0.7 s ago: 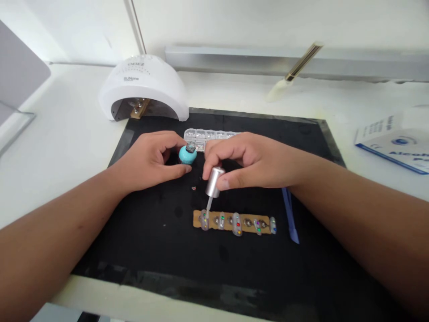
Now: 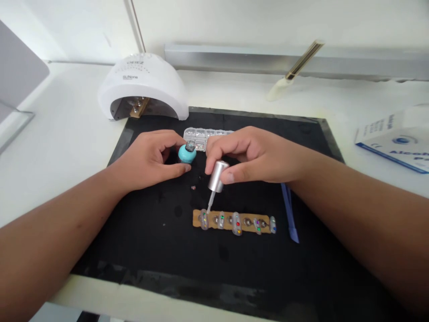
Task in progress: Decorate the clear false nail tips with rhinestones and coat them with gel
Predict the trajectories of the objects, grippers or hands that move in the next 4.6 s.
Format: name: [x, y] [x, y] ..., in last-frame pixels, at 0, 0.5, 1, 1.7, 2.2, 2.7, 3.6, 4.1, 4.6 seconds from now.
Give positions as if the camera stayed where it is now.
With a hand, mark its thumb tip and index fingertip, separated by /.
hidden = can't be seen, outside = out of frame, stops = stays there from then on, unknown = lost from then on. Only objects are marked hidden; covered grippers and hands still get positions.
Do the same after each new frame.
gel brush with silver cap: [217, 180] [213, 178] [211, 191] [213, 181] [212, 190] [213, 189] [209, 192] [210, 193] [211, 179]
right hand: [214, 181]/[208, 178] [211, 180]/[207, 177] [209, 193]/[204, 190] [211, 182]/[206, 180] [210, 191]/[204, 188] [211, 188]/[204, 185] [204, 192]/[204, 190] [205, 192]/[203, 188] [205, 179]/[207, 178]

